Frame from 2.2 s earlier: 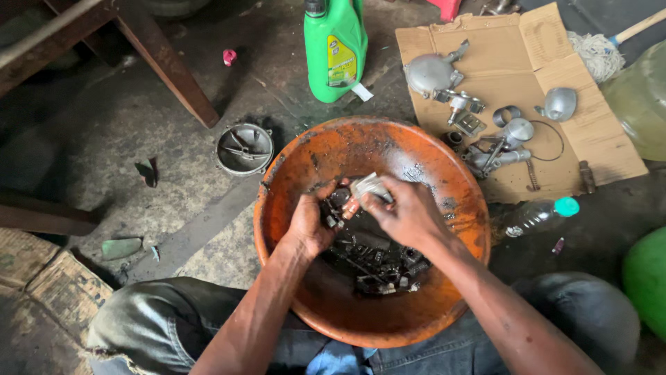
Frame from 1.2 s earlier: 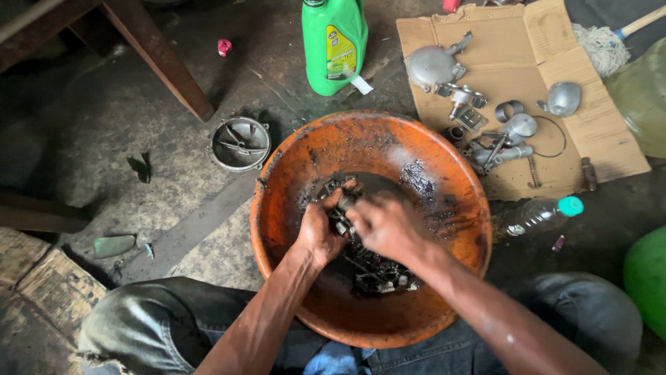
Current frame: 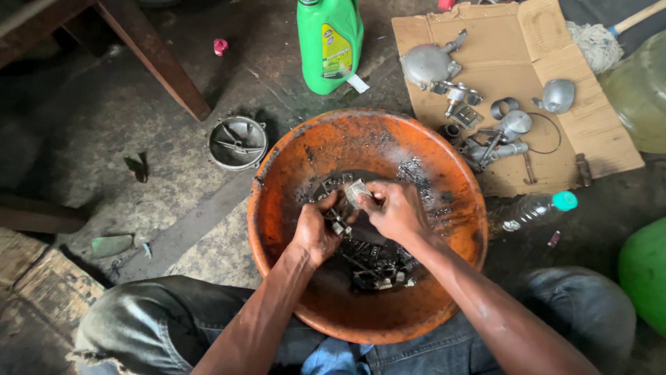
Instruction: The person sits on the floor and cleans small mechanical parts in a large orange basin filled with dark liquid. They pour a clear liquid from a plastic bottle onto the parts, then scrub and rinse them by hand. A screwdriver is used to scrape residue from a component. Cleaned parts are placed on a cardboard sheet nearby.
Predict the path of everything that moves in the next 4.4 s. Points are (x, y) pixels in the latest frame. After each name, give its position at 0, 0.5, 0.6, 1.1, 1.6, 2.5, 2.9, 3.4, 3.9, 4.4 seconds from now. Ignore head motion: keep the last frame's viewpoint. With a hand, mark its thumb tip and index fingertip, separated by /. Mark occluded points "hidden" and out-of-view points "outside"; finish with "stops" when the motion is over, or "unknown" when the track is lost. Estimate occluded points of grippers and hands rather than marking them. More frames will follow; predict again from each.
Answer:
small grey scrubbing brush: (357, 193) (382, 177) (385, 180) (353, 198) (355, 191) (392, 221) stops
clear plastic bottle with teal cap: (534, 210) (534, 210) (534, 210) (534, 210) (534, 210) (534, 210) (531, 216) (442, 158) (451, 175) (450, 188)
bunch of metal shafts and a bearing: (337, 217) (342, 211) (341, 212) (339, 224) (342, 222) (343, 216) (342, 219) (345, 224) (347, 224) (353, 224)
left hand: (332, 192)/(347, 187) (327, 191)/(350, 187) (327, 191)/(349, 187) (335, 194)/(349, 194) (333, 195)/(345, 191) (322, 181)/(363, 193) (325, 190)/(360, 193) (328, 194)/(362, 202) (328, 195)/(365, 199) (340, 195)/(367, 208)
right hand: (356, 203)/(358, 191) (385, 182)/(385, 178) (389, 184)/(390, 181) (359, 203)/(362, 188) (359, 199)/(354, 201) (518, 181)/(531, 189) (526, 204)/(507, 199) (450, 168)/(446, 149) (455, 145)/(455, 149) (447, 156)/(456, 158)

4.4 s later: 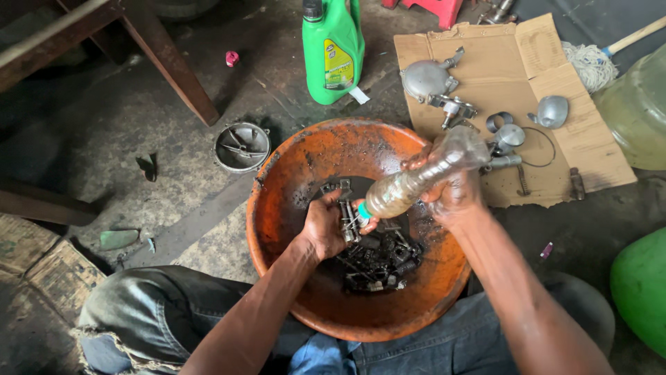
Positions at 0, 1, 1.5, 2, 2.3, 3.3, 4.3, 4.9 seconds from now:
clear plastic bottle with teal cap: (425, 175) (442, 175) (445, 164) (454, 158) (454, 173) (452, 167) (479, 142) (494, 124)
bunch of metal shafts and a bearing: (349, 221) (349, 208) (358, 214) (366, 213) (359, 213) (368, 218) (378, 207) (389, 160)
left hand: (337, 193)/(362, 206) (331, 189)/(353, 191) (356, 190)/(365, 206) (364, 180)/(385, 193) (360, 180)/(378, 192) (366, 184)/(383, 200) (382, 189)/(391, 191) (401, 173)/(405, 165)
right hand: (432, 153)/(440, 155) (441, 149)/(446, 155) (436, 170)/(436, 156) (450, 157)/(450, 145) (450, 156)/(453, 154) (443, 177)/(446, 154) (466, 142)/(465, 128) (508, 131)/(503, 132)

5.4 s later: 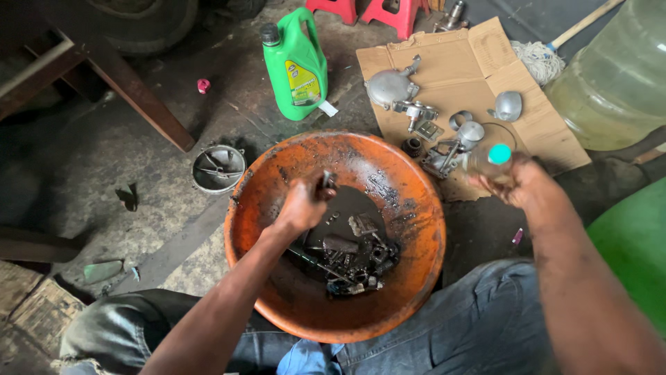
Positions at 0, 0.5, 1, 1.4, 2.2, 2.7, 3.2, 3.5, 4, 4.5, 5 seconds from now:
small grey scrubbing brush: (362, 225) (362, 225) (362, 225) (362, 225) (362, 225) (362, 225) (340, 210) (335, 220) (330, 209) (319, 202) (319, 202)
clear plastic bottle with teal cap: (489, 162) (473, 201) stops
bunch of metal shafts and a bearing: (327, 182) (335, 184) (357, 173) (460, 133) (489, 141) stops
dark metal cylinder: (340, 245) (340, 245) (340, 245) (340, 245) (340, 245) (340, 245) (340, 245) (340, 245) (317, 244) (279, 221) (277, 211)
left hand: (325, 192)/(333, 185) (332, 195)/(339, 187) (361, 181)/(358, 175) (476, 131)/(475, 136) (514, 109)/(509, 119) (445, 133)/(442, 139) (298, 212)/(299, 203) (295, 230)/(297, 209) (298, 249)/(302, 238) (282, 232)/(286, 214) (300, 282)/(300, 272)
right hand: (499, 158)/(482, 169) (477, 195)/(465, 208) (548, 160)/(540, 178) (548, 159)/(549, 173) (554, 157)/(552, 166) (494, 111)/(498, 111) (340, 219)/(338, 202) (334, 236)/(331, 209) (342, 208)/(335, 200) (330, 245)/(319, 240) (338, 254)/(326, 255)

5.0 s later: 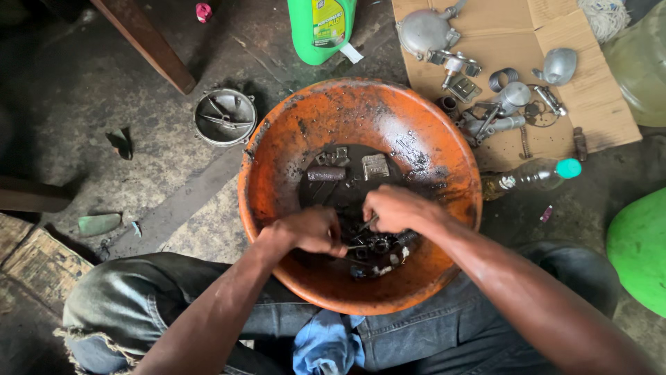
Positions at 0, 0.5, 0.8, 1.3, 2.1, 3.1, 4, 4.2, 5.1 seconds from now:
bunch of small bolts and pins: (368, 222) (356, 185) (350, 178) (319, 190) (309, 180) (340, 175) (317, 182) (321, 179) (305, 188)
left hand: (341, 251)/(339, 239) (356, 193)/(357, 191) (333, 172)/(336, 162) (321, 168)/(333, 167) (312, 168)/(315, 159) (332, 170)/(336, 164) (321, 174)/(324, 162) (326, 181)/(328, 162) (300, 151)/(310, 167)
right hand: (381, 223)/(366, 222) (365, 197)/(368, 184) (367, 177)/(361, 170) (367, 178)/(363, 176) (350, 216)/(345, 205) (358, 177)/(354, 171) (385, 225)/(366, 202) (377, 223)/(359, 200) (372, 225)/(349, 216)

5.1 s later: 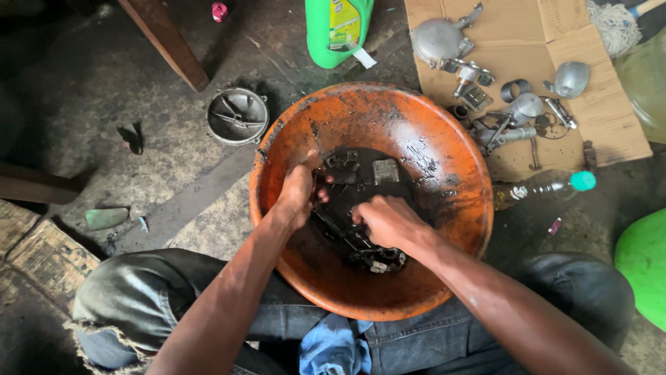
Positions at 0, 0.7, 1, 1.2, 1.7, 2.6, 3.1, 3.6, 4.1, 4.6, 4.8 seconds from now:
bunch of small bolts and pins: (316, 189) (340, 201) (343, 205) (343, 207) (321, 194) (321, 196) (324, 196) (325, 196) (323, 196) (328, 193) (330, 191)
left hand: (313, 152)/(322, 168) (351, 180)/(358, 182) (361, 185)/(364, 183) (366, 196)/(366, 187) (333, 172)/(334, 175) (334, 174)/(335, 176) (335, 172)/(337, 173) (336, 174)/(337, 175) (334, 176)/(336, 176) (331, 168)/(336, 169) (327, 164)/(339, 175)
right hand: (381, 227)/(358, 218) (375, 199)/(375, 164) (378, 196)/(374, 166) (378, 197)/(369, 175) (392, 208)/(384, 199) (394, 211)/(376, 194) (384, 205)/(365, 191) (384, 217)/(366, 200) (395, 212)/(375, 189) (373, 177)/(365, 175) (361, 177)/(354, 170)

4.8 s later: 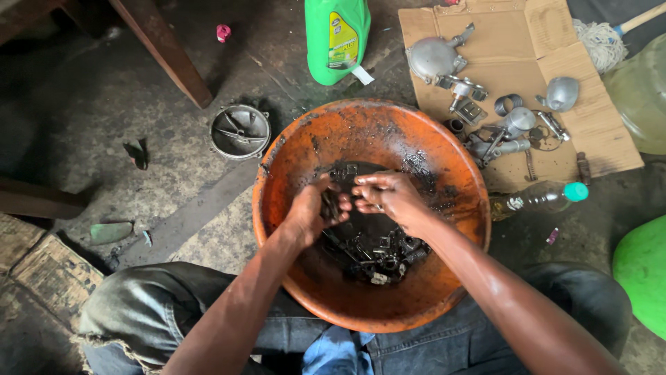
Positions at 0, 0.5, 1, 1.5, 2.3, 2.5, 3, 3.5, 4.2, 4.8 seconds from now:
dark metal cylinder: (345, 191) (339, 192) (351, 171) (362, 148) (370, 171) stops
bunch of small bolts and pins: (330, 204) (306, 196) (309, 195) (307, 195) (324, 193) (330, 199) (325, 201) (314, 199) (318, 198) (332, 200)
left hand: (327, 177)/(339, 189) (298, 163)/(308, 178) (306, 165)/(312, 175) (311, 167)/(311, 176) (329, 205)/(323, 197) (343, 188)/(345, 187) (337, 177)/(343, 184) (322, 176)/(325, 176) (322, 187)/(327, 189) (340, 201)/(333, 193)
right hand: (361, 190)/(354, 183) (365, 209)/(356, 194) (381, 215)/(363, 195) (370, 160)/(366, 142) (388, 199)/(385, 194) (389, 194)/(386, 192) (385, 181)/(385, 171) (385, 205)/(382, 195) (366, 231)/(350, 227) (379, 201)/(371, 192)

